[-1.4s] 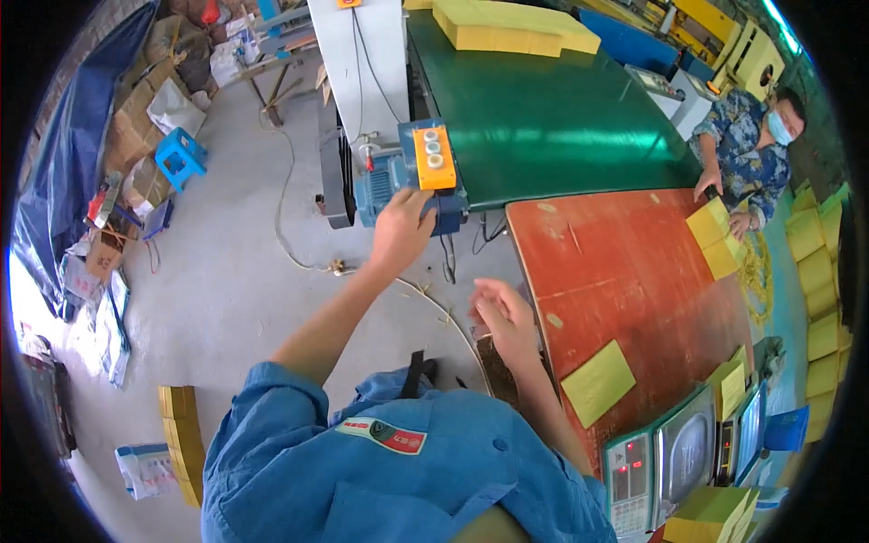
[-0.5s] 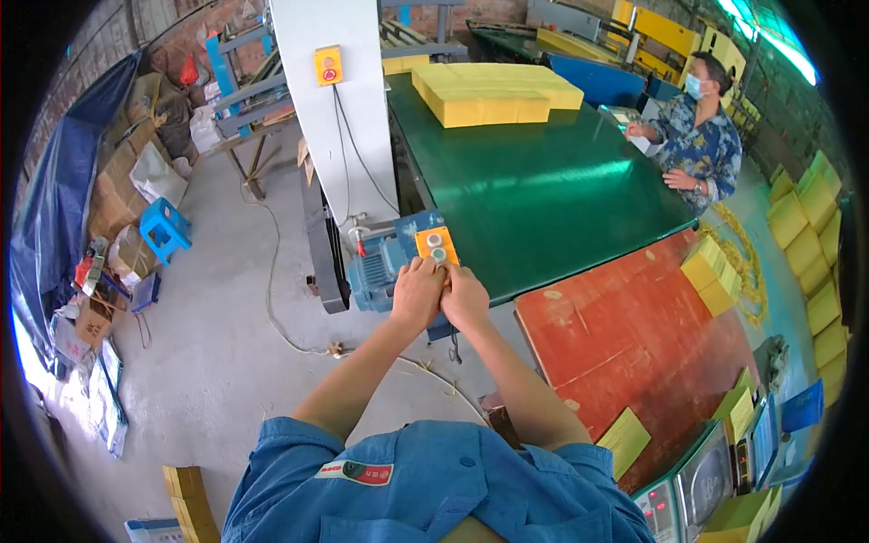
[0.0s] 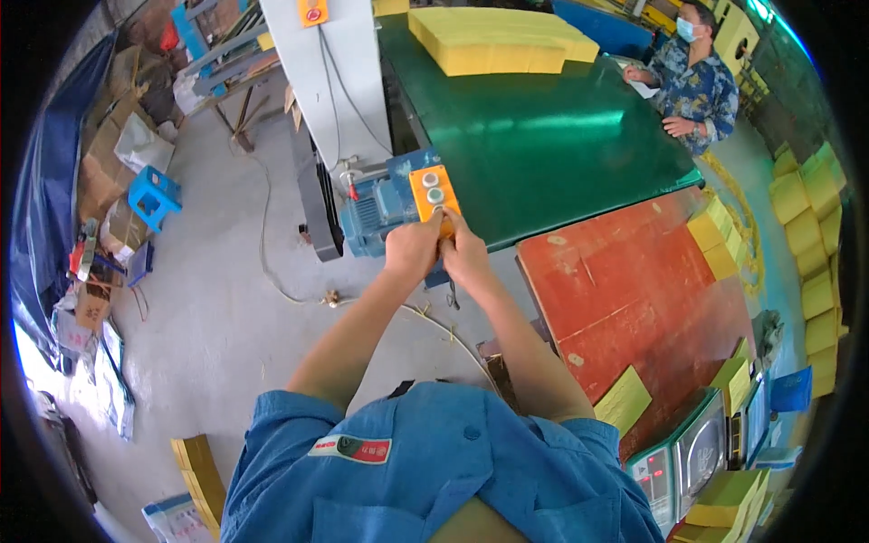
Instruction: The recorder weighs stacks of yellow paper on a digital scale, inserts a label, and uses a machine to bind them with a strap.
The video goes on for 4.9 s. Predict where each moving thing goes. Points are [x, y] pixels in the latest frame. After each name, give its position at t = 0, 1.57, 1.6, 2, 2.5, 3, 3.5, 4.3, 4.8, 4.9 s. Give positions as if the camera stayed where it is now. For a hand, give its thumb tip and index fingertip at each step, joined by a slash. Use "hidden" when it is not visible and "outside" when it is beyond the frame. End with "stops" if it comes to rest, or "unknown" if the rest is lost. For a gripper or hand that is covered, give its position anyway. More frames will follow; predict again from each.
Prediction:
left hand: [434, 239]/[438, 213] [436, 238]/[437, 217] [438, 239]/[438, 217] [441, 241]/[441, 217] [438, 236]/[439, 211] [438, 236]/[439, 214] [430, 223]/[434, 201] [427, 213]/[434, 199] [439, 228]/[443, 210] [438, 232]/[444, 211]
right hand: [444, 237]/[448, 211] [484, 429]/[486, 427] [482, 430]/[485, 428] [466, 438]/[470, 437] [453, 435]/[454, 436] [452, 440]/[453, 441] [448, 443]/[446, 444] [416, 482]/[413, 482] [427, 470]/[430, 469] [426, 464]/[430, 462]

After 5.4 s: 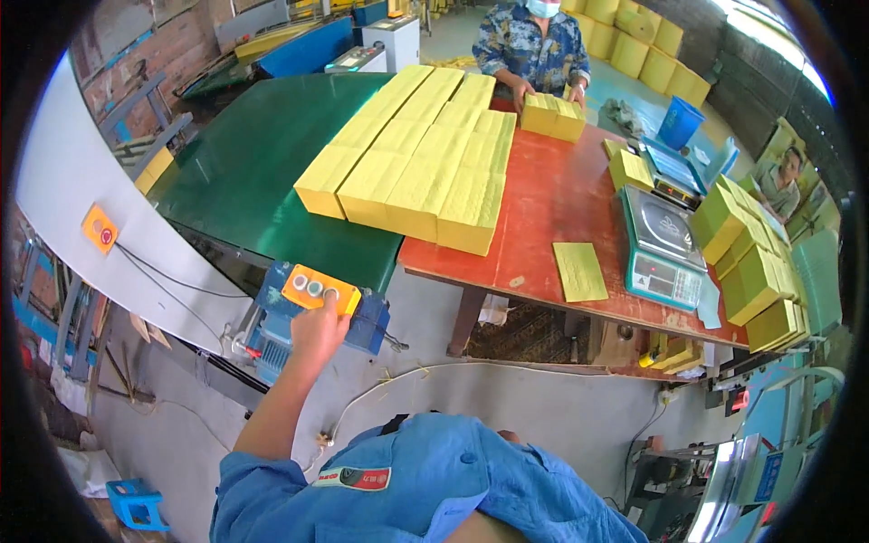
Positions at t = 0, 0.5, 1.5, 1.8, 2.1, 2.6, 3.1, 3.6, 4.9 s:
left hand: [346, 318]/[331, 298] [346, 320]/[331, 297] [336, 317]/[328, 293] [513, 314]/[521, 283] [566, 288]/[566, 262] [658, 347]/[654, 340] [719, 432]/[718, 430] [684, 538]/[689, 542] outside
right hand: [489, 438]/[491, 438] [491, 446]/[494, 447] [492, 457]/[492, 460] [503, 479]/[502, 477] [517, 511]/[513, 509] [551, 497]/[545, 496] [638, 467]/[634, 464] [627, 538]/[628, 535] outside

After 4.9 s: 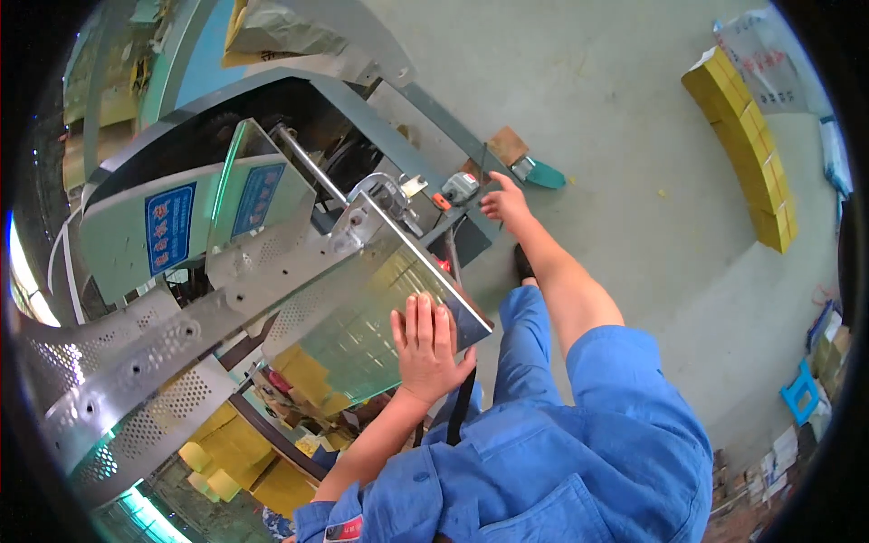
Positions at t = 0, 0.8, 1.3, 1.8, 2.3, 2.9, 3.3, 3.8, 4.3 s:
white paper label sheet: hidden hidden [319, 492] [320, 483] [332, 518] [332, 494] stops
left hand: [472, 347]/[440, 306] [387, 438]/[376, 425] [324, 486]/[322, 490] [326, 479]/[328, 481] [343, 521]/[342, 523] [344, 489]/[339, 485] [334, 496]/[335, 492] stops
right hand: [491, 201]/[488, 179] [507, 315]/[517, 310] [364, 467]/[365, 465] [332, 468]/[337, 465] [325, 478]/[321, 473] [331, 490]/[327, 488] stops

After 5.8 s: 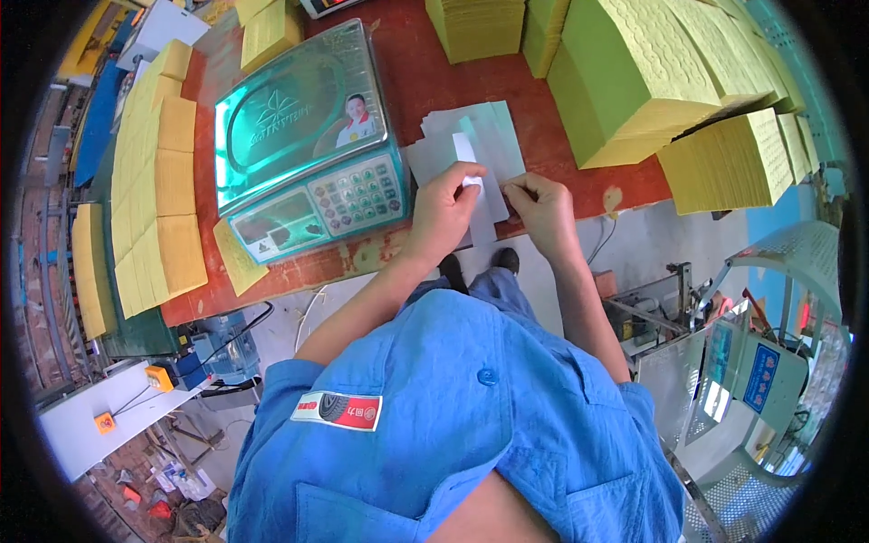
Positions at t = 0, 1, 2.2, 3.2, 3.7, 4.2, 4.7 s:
white paper label sheet: [467, 160] [484, 164] [482, 160] [488, 163] [491, 163] [459, 181] outside
white paper label sheet: [494, 185] [501, 177] [508, 175] [514, 177] [514, 177] [505, 180] [569, 220]
left hand: [474, 189]/[479, 173] [496, 183]/[492, 186] [481, 195]/[484, 176] [503, 188]/[502, 191] [500, 188]/[503, 192] [448, 189]/[443, 194] outside
right hand: [508, 190]/[505, 190] [502, 192]/[500, 203] [514, 182]/[514, 183] [516, 196]/[514, 195] [514, 201]/[512, 200] [524, 205]/[527, 174] [604, 235]/[605, 227]

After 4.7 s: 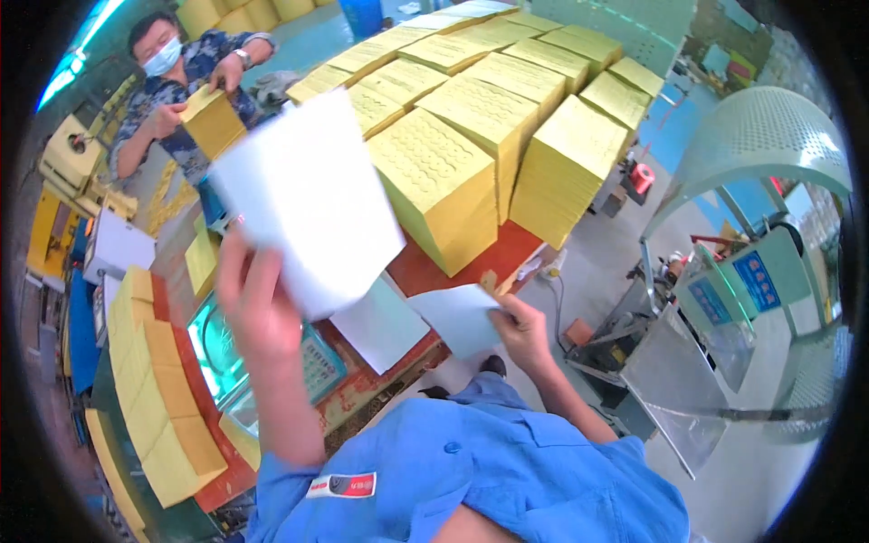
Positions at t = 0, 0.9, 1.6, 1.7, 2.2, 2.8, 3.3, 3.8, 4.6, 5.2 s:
thick stack of yellow paper: [437, 191] [437, 191] [437, 191] [437, 191] [437, 191] [462, 276] [668, 384] [677, 412] [674, 413] [699, 392]
white paper label sheet: [310, 204] [423, 159] [420, 161] [421, 160] [436, 177] [434, 262] [654, 348] [665, 397] hidden hidden
white paper label sheet: [458, 319] [498, 278] [501, 275] [506, 270] [471, 278] [502, 315] [704, 430] [698, 451] [713, 434] [724, 420]
left hand: [267, 250]/[266, 232] [386, 173]/[381, 163] [383, 181]/[378, 175] [376, 158]/[369, 148] [423, 173]/[423, 153] [426, 246]/[428, 211] [646, 360]/[657, 332] [669, 391]/[677, 368] [677, 378]/[666, 373] [680, 402]/[676, 388]
right hand: [492, 313]/[490, 306] [522, 273]/[528, 275] [528, 267]/[523, 267] [528, 263]/[518, 256] [501, 273]/[492, 267] [522, 321]/[504, 306] [703, 429]/[699, 426] [699, 452]/[692, 441] [692, 435]/[699, 426] [720, 421]/[720, 413]

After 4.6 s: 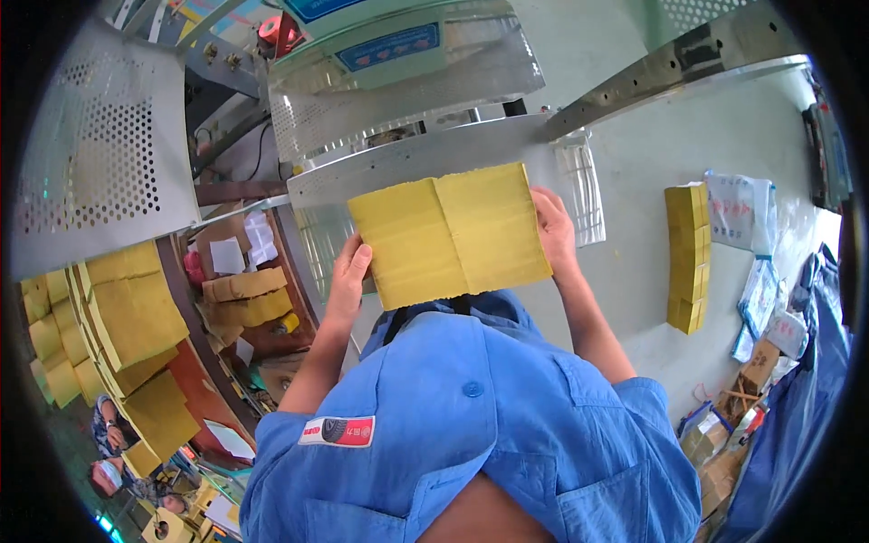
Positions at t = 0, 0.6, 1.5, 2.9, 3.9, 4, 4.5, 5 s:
thick stack of yellow paper: [451, 235] [452, 185] [491, 141] [480, 176] [472, 162] [468, 143] [459, 110] [452, 110]
white paper label sheet: [550, 193] [542, 166] hidden hidden hidden hidden hidden hidden
left hand: [364, 248]/[375, 229] [408, 256]/[399, 233] [469, 202]/[456, 188] [417, 195]/[413, 195] [380, 184]/[404, 166] [378, 161]/[401, 144] [395, 123]/[386, 104] [392, 128]/[386, 110]
right hand: [528, 211]/[528, 189] [531, 179]/[520, 166] [581, 185]/[585, 139] [537, 158]/[538, 152] [547, 133]/[525, 115] [547, 114]/[523, 97] [545, 92]/[525, 83] [523, 89]/[505, 78]

